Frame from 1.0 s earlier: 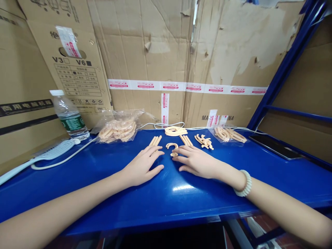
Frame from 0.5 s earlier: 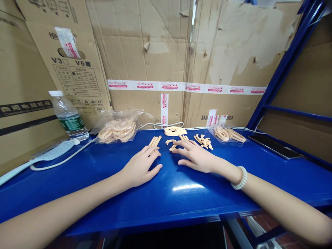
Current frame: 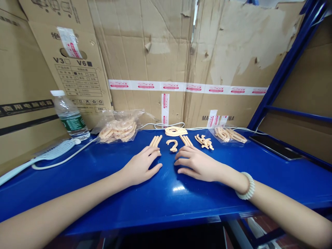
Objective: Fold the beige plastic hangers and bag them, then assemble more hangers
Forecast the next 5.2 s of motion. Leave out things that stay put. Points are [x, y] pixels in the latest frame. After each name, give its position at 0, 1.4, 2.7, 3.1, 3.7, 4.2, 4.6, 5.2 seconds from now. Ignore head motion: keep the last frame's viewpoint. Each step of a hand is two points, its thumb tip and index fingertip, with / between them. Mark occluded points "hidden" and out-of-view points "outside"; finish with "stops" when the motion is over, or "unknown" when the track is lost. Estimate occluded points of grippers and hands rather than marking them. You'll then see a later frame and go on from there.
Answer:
beige folding plastic hanger: [176, 130] [173, 131] [173, 131] [173, 121] [159, 160] [169, 152] [170, 162] [159, 160]
left hand: [161, 164]/[162, 155] [162, 168]/[167, 169] [162, 170]/[166, 170] [161, 170]/[166, 170] [166, 159]/[163, 169] [167, 153]/[168, 155] [169, 162]/[168, 163] [157, 146]/[149, 159]
right hand: [178, 172]/[175, 169] [172, 128]/[169, 124] [169, 133]/[169, 130] [171, 122]/[170, 121] [169, 161]/[156, 156] [175, 156]/[179, 156] [173, 160]/[177, 161] [182, 140]/[185, 143]

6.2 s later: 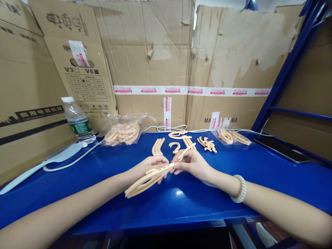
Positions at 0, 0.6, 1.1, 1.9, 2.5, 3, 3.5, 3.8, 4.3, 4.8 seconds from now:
beige folding plastic hanger: [150, 179] [152, 190] [150, 182] [159, 172] [160, 172] [160, 169] [162, 161] stops
beige hanger end piece: [187, 150] [186, 163] [194, 137] [203, 142] hidden hidden hidden hidden hidden hidden
curved beige hanger arm: hidden hidden hidden hidden hidden hidden [189, 149] [188, 149] [195, 142] [195, 147]
left hand: [170, 166]/[168, 169] [173, 172]/[166, 184] [172, 164]/[169, 176] [161, 155]/[165, 155] [161, 152]/[165, 152] [169, 158]/[169, 151] [164, 151]/[165, 155] [160, 150]/[164, 155] stops
right hand: [171, 167]/[173, 164] [174, 170]/[173, 177] [181, 148]/[181, 152] [205, 143]/[202, 140] [170, 182]/[164, 177] [169, 180]/[166, 183] [178, 167]/[176, 171] [179, 163]/[179, 167] [195, 147]/[192, 149] [201, 149]/[194, 152]

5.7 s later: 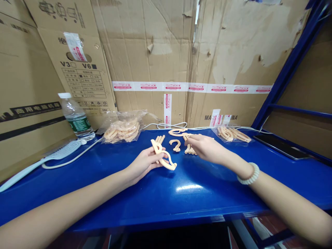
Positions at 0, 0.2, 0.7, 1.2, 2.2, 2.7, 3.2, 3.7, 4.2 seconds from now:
beige folding plastic hanger: [164, 156] [165, 157] [165, 158] [167, 159] [159, 175] [155, 181] [148, 178] [155, 166] [159, 164]
beige hanger end piece: hidden hidden hidden hidden [188, 173] [179, 164] [204, 134] [208, 138] hidden
beige plastic hanger hook: hidden hidden hidden hidden hidden hidden hidden [163, 163] [166, 156]
left hand: [166, 152]/[166, 151] [171, 160]/[169, 152] [168, 154]/[168, 153] [172, 158]/[173, 156] [165, 162]/[169, 158] [164, 163]/[163, 168] [167, 150]/[168, 161] [157, 147]/[160, 148] [158, 148]/[158, 148]
right hand: [194, 146]/[185, 147] [177, 169]/[168, 168] [186, 159]/[184, 168] [175, 156]/[173, 152] [173, 160]/[173, 167] [174, 168]/[180, 175] [197, 133]/[198, 138] [213, 137]/[206, 141] [171, 182]/[163, 173]

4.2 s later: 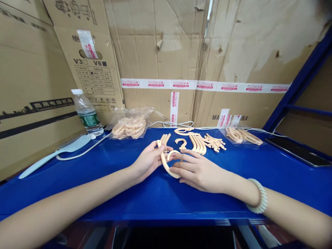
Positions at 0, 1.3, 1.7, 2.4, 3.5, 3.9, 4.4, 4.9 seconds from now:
beige folding plastic hanger: [165, 162] [156, 148] [152, 137] [160, 140] stops
beige plastic hanger hook: [174, 154] [183, 167] [191, 151] [183, 145] [177, 141] stops
left hand: [164, 145]/[165, 146] [172, 167]/[175, 176] [163, 151]/[166, 153] [160, 153]/[165, 154] [164, 156]/[169, 157] stops
right hand: [178, 181]/[169, 172] [180, 172]/[179, 172] [185, 154]/[180, 152] [184, 146]/[179, 144] [218, 149]/[209, 138] [215, 153]/[207, 147] [216, 151]/[209, 145] [214, 146]/[210, 144]

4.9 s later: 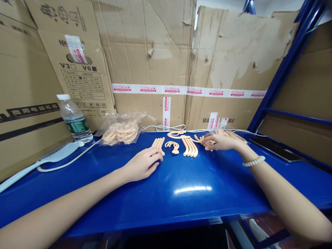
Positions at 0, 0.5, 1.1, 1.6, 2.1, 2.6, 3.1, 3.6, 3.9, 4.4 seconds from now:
beige folding plastic hanger: [177, 134] [177, 134] [177, 134] [177, 134] [177, 134] [174, 135] [172, 134] [173, 131] [172, 124] [165, 157]
left hand: [157, 161]/[162, 163] [158, 162]/[162, 164] [157, 163]/[163, 165] [158, 163]/[163, 165] [158, 163]/[162, 165] [158, 163]/[162, 166] [157, 164]/[161, 167] [157, 163]/[162, 166] [153, 150]/[158, 145] [164, 157]/[167, 154]
right hand: [205, 149]/[201, 146] [206, 129]/[205, 131] [207, 127]/[206, 130] [204, 129]/[203, 132] [200, 133]/[199, 137] [173, 139]/[171, 134] [172, 135]/[172, 132] [171, 133]/[171, 131] [176, 123]/[168, 123] [169, 153]/[160, 147]

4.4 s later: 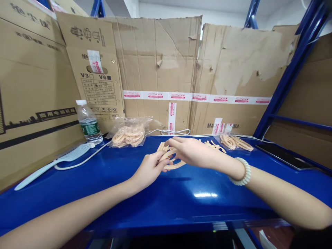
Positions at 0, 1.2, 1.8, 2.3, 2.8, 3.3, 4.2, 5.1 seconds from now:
beige folding plastic hanger: [173, 158] [175, 156] [168, 175] [164, 190] [165, 199] [163, 177] [172, 172] [172, 163]
beige hanger end piece: hidden [197, 135] [200, 153] [197, 165] [205, 186] [217, 129] [215, 146] [215, 146]
left hand: [172, 158]/[174, 156] [173, 155]/[170, 156] [176, 170]/[179, 167] [181, 174]/[178, 182] [179, 177]/[176, 186] [175, 156]/[176, 163] [170, 152]/[175, 153] [175, 159]/[173, 162]
right hand: [176, 155]/[168, 149] [197, 147]/[197, 146] [186, 165]/[193, 161] [184, 173]/[183, 176] [186, 180]/[191, 185] [214, 137]/[212, 131] [178, 191]/[175, 187] [183, 167]/[185, 171]

